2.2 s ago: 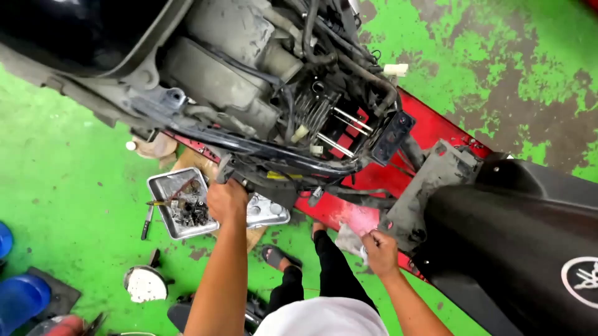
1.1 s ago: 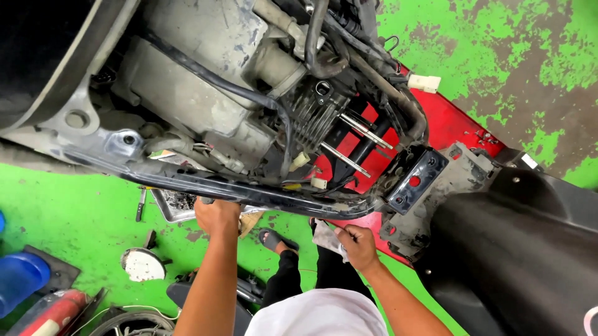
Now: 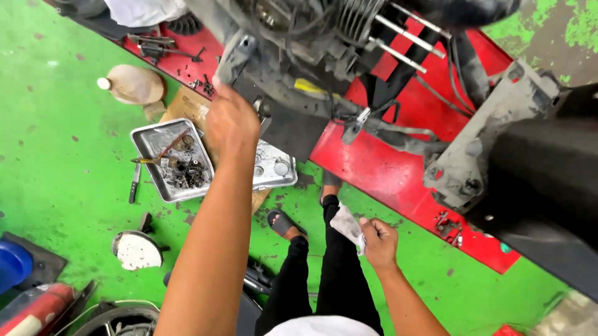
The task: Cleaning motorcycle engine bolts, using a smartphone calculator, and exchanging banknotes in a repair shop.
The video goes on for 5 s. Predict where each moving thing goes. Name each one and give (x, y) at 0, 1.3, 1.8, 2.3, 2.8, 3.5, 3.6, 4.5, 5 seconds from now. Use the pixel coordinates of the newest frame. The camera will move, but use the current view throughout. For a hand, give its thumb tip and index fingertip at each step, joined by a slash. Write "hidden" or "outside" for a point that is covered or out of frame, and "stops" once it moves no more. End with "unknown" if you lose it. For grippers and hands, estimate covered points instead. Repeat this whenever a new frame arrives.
white cloth rag: (348, 227) (319, 247) (319, 242) (362, 158) (358, 124) (365, 122) (366, 122) (376, 131) (364, 136)
left hand: (221, 85)/(230, 108) (228, 89)/(233, 91) (233, 82)/(239, 91) (241, 80)/(240, 93) (244, 76)/(246, 92) (246, 79)/(245, 93) (245, 79)/(244, 94) (243, 87)/(239, 101) (235, 86)/(231, 102)
right hand: (365, 220)/(370, 240) (332, 241)/(338, 258) (333, 237)/(339, 254) (356, 167)/(380, 155) (333, 135)/(330, 138) (338, 135)/(335, 137) (338, 136)/(336, 137) (343, 146)/(341, 146) (337, 155)/(329, 144)

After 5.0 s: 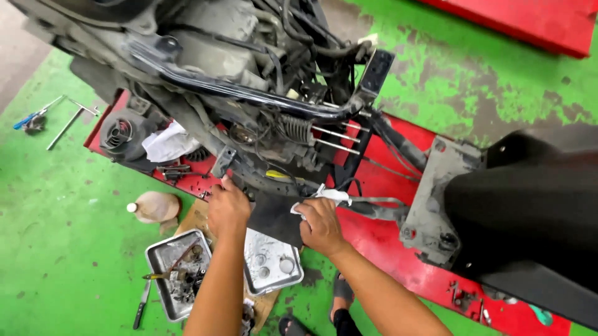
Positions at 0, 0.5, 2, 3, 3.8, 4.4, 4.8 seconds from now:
white cloth rag: (323, 198) (332, 192) (328, 172) (323, 164) (333, 170) (347, 172) (351, 171)
left hand: (224, 178)/(223, 192) (230, 188)/(226, 195) (230, 190)/(227, 196) (230, 189)/(229, 193) (229, 197)/(227, 194) stops
right hand: (307, 217)/(296, 208) (314, 206)/(303, 206) (326, 137)/(328, 143) (326, 135)/(326, 131) (345, 143)/(347, 135) (362, 147)/(365, 142) (372, 153)/(373, 146)

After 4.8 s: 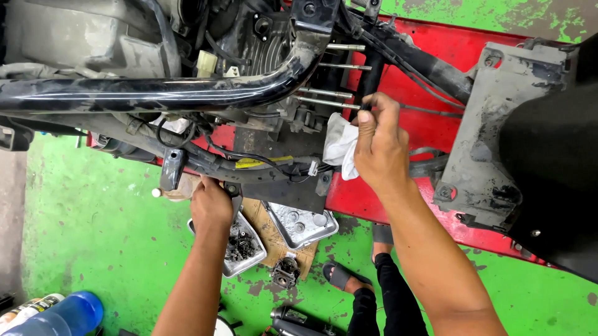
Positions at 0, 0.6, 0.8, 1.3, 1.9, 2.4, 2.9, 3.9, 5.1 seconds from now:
white cloth rag: (341, 145) (392, 273) (377, 298) (308, 224) (391, 297) outside outside outside hidden
black engine gasket: (366, 98) (408, 220) (367, 242) (302, 183) (302, 183) (302, 183) (302, 183) hidden hidden
left hand: (205, 191)/(214, 190) (200, 175)/(214, 184) (199, 172)/(213, 181) (193, 173)/(208, 183) (175, 178)/(180, 179) unknown
right hand: (368, 113)/(368, 100) (422, 256)/(419, 245) (388, 267)/(382, 257) (320, 208)/(317, 201) (411, 299)/(402, 275) unknown

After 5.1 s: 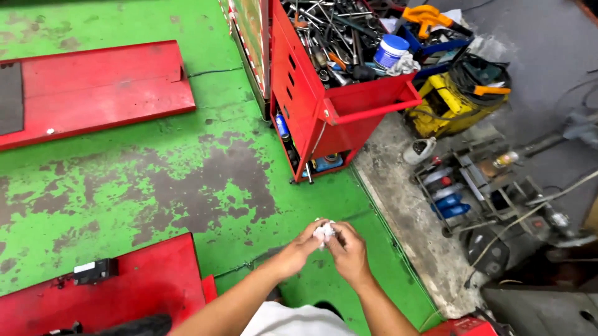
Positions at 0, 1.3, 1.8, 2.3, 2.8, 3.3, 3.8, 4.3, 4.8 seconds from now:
left hand: (322, 237)/(328, 222) (179, 187)/(180, 192) unknown
right hand: (327, 237)/(328, 228) (230, 85)/(228, 72) unknown

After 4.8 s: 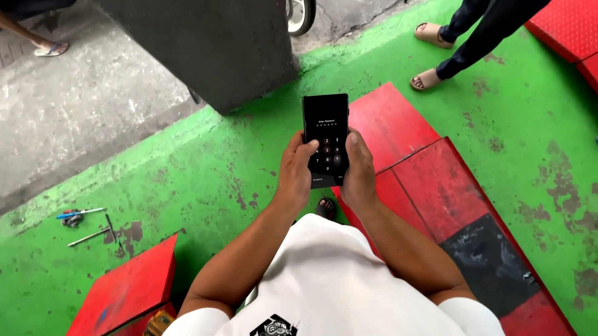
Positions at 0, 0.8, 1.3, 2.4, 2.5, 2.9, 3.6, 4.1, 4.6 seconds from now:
black smartphone: (326, 141) outside outside outside outside outside outside outside outside
left hand: (312, 144)/(318, 141) outside outside outside outside outside outside outside outside
right hand: (352, 134)/(333, 125) outside outside outside outside outside outside outside outside

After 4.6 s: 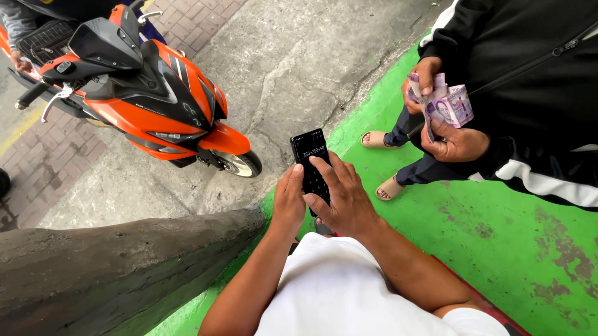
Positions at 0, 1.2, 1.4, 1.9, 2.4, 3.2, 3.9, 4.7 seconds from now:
left hand: (298, 170)/(316, 171) (292, 170)/(307, 182) (292, 168)/(306, 181) (297, 160)/(314, 178) (300, 163)/(314, 177) (292, 163)/(307, 176) (289, 167)/(306, 173) (286, 156)/(297, 171)
right hand: (307, 196)/(312, 157) (323, 183)/(326, 155) (324, 182)/(326, 154) (324, 182)/(323, 153) (323, 185)/(319, 155) (320, 183)/(318, 155) (329, 177)/(326, 149) (337, 192)/(327, 169)

